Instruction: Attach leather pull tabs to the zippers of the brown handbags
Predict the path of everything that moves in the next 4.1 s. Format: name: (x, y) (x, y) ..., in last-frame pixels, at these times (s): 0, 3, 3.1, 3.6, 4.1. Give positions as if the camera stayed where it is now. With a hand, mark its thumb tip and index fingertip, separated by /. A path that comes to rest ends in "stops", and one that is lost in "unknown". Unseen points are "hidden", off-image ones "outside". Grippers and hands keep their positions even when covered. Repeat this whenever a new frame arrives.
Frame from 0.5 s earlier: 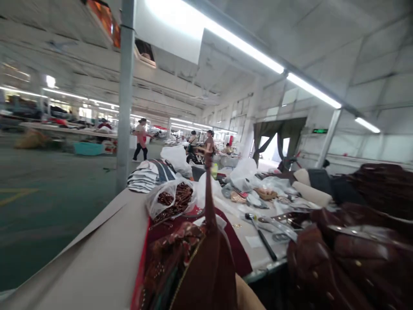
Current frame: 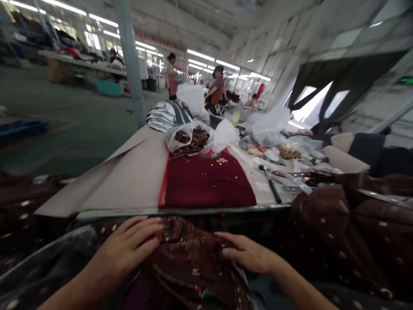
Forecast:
brown studded leather handbag: (190, 263) hidden hidden hidden (168, 240)
brown leather pull tab: hidden (178, 162) (178, 162) (176, 162) (178, 175)

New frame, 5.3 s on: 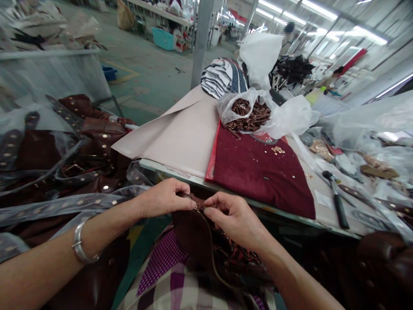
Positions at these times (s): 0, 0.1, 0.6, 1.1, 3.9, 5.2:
brown studded leather handbag: (210, 245) (210, 245) (220, 236) (239, 214) hidden hidden
brown leather pull tab: (206, 208) (207, 208) (229, 220) (237, 178) hidden hidden
black-handled mallet with yellow tip: (337, 200) (337, 200) (337, 200) (337, 200) (334, 198) (328, 203)
left hand: (195, 206)/(182, 206) (196, 204)/(183, 204) (201, 204)/(186, 202) (236, 195)/(243, 176) unknown
right hand: (207, 210)/(202, 210) (208, 211)/(204, 212) (231, 218)/(227, 217) (244, 177)/(240, 179) (326, 187)/(322, 182) (302, 180)/(298, 178)

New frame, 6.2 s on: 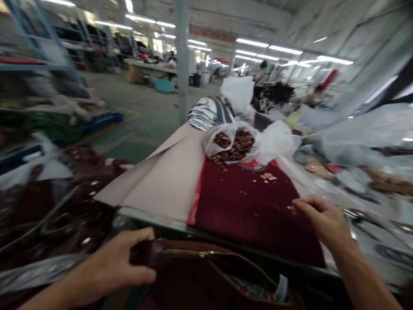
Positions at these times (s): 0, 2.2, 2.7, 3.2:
brown studded leather handbag: (206, 280) outside hidden hidden
right hand: (289, 201)/(290, 205) outside (271, 186)/(267, 184) (265, 185)/(266, 188)

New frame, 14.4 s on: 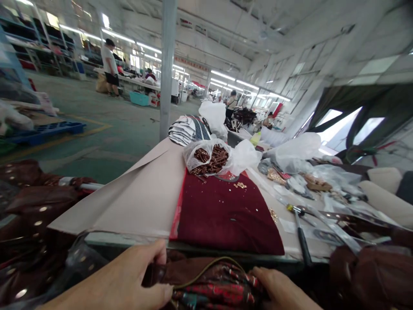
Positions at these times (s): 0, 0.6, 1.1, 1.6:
brown studded leather handbag: (203, 284) (197, 279) (192, 275) outside
brown leather pull tab: (200, 178) (199, 175) (203, 195) (172, 285)
right hand: (268, 305)/(253, 292) (200, 179)/(199, 177) (194, 201)/(194, 201) (162, 287)/(153, 293)

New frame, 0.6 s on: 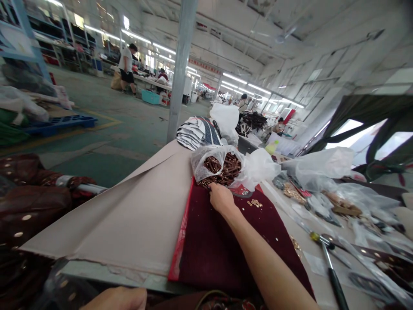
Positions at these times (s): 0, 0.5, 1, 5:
brown studded leather handbag: outside outside outside (205, 289)
brown leather pull tab: (210, 188) (218, 223) outside hidden
right hand: (210, 192)/(209, 189) (205, 229)/(205, 226) outside (335, 289)/(337, 274)

